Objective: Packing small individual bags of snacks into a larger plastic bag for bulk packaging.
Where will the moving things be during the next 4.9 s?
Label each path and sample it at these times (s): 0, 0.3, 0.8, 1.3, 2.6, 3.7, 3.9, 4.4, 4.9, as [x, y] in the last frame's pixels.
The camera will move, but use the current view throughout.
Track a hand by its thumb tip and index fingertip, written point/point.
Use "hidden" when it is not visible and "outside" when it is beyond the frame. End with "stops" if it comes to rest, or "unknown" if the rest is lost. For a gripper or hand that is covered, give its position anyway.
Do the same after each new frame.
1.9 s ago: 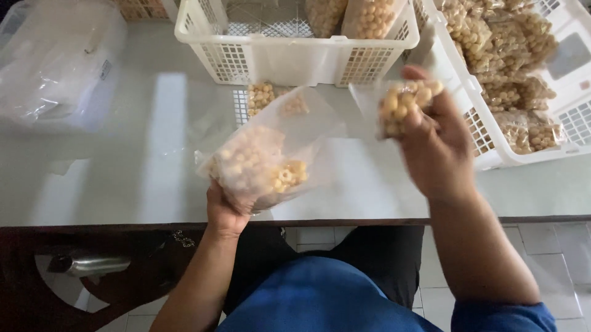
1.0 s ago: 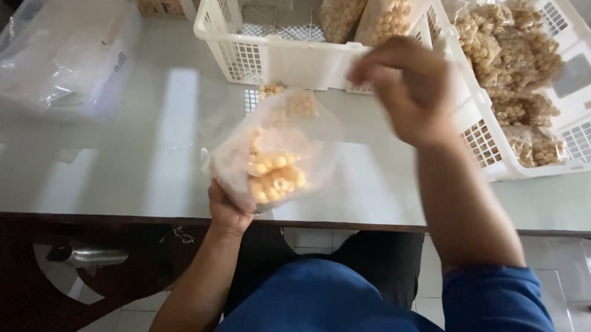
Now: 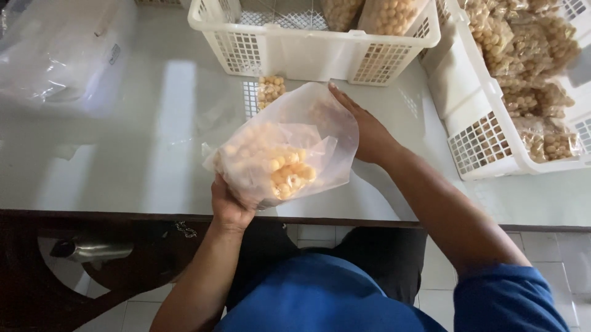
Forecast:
large clear plastic bag: [284, 149] [284, 149] [292, 165] [282, 176] [281, 162] [292, 181] [291, 183] [223, 143] [241, 153]
small snack packet: hidden hidden [359, 151] [291, 175] [353, 183] hidden hidden hidden hidden
left hand: [213, 163]/[237, 151] [213, 164]/[237, 150] [232, 176]/[250, 157] [218, 177]/[244, 154] [208, 175]/[231, 158] [208, 175]/[233, 146] [205, 171]/[232, 141] [155, 173]/[183, 137] [167, 174]/[195, 145]
right hand: [335, 139]/[326, 103] [340, 124]/[336, 120] [362, 152]/[373, 142] [312, 166]/[284, 166] [358, 186]/[362, 183] [326, 180]/[357, 188] [329, 185]/[346, 193] [304, 126]/[289, 108] [307, 153]/[309, 150]

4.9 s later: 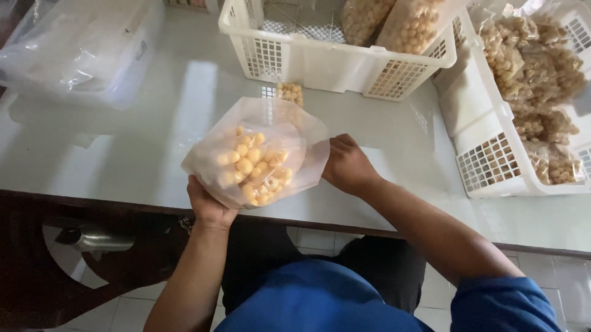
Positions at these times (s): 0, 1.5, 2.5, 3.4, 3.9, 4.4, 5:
large clear plastic bag: [256, 155] [317, 175] [377, 137] [389, 144] [378, 145] [381, 149] [360, 125]
left hand: [184, 169]/[212, 143] [276, 170]/[289, 146] [384, 166]/[356, 108] [373, 114]/[365, 117] [378, 145]/[366, 112] [370, 135]/[363, 139] [360, 147]/[337, 103]
right hand: [318, 161]/[321, 157] [379, 265]/[377, 183] [386, 153]/[386, 138] [452, 118]/[400, 111] [433, 118]/[402, 101] [402, 127]/[397, 126] [341, 168]/[362, 127]

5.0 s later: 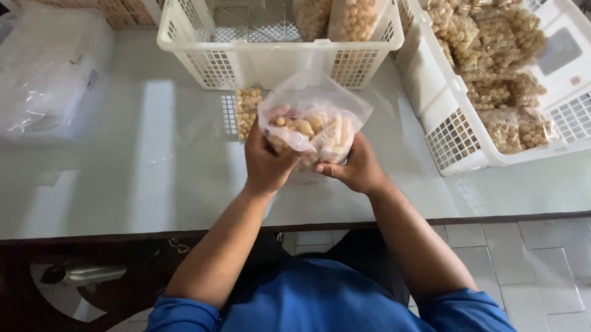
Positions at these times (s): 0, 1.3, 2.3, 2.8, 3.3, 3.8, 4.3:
large clear plastic bag: [311, 124] [328, 132] [329, 146] [342, 133] [329, 131] [327, 128] [330, 133]
small snack packet: [246, 125] [257, 137] hidden hidden [343, 125] [341, 121] [348, 127]
small snack packet: [248, 100] [248, 100] [248, 100] [248, 100] [249, 99] [264, 102] [324, 118]
left hand: [312, 148]/[283, 106] [248, 151]/[257, 137] [359, 138]/[325, 148] [342, 147]/[341, 146] [254, 110]/[254, 100] [245, 108]/[252, 101] [321, 130]/[296, 116]
right hand: [301, 170]/[317, 125] [332, 180]/[346, 127] [331, 178]/[341, 129] [328, 179]/[335, 143] [315, 182]/[343, 128] [315, 180]/[341, 126] [327, 179]/[341, 128]

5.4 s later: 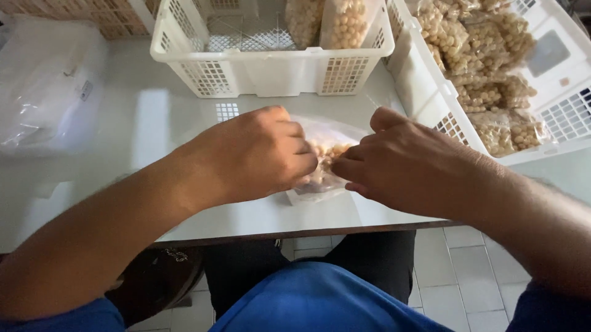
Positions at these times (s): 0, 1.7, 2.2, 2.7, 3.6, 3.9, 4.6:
large clear plastic bag: [323, 161] hidden [308, 18] [321, 13] stops
left hand: [295, 167]/[287, 167] [261, 167]/[260, 157] [254, 167]/[254, 162] [261, 175]/[259, 160] [306, 158]/[303, 130] [305, 160]/[304, 132] [306, 156]/[308, 134]

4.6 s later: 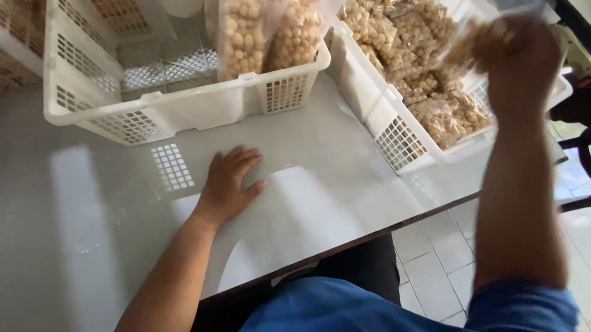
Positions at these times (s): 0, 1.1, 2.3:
small snack packet: [469, 44] [270, 150] [165, 181]
left hand: [265, 181]/[261, 157] [262, 165]/[246, 150] [157, 187]/[137, 166]
right hand: [481, 36]/[491, 52] [270, 151]/[265, 143] [264, 173]/[256, 158]

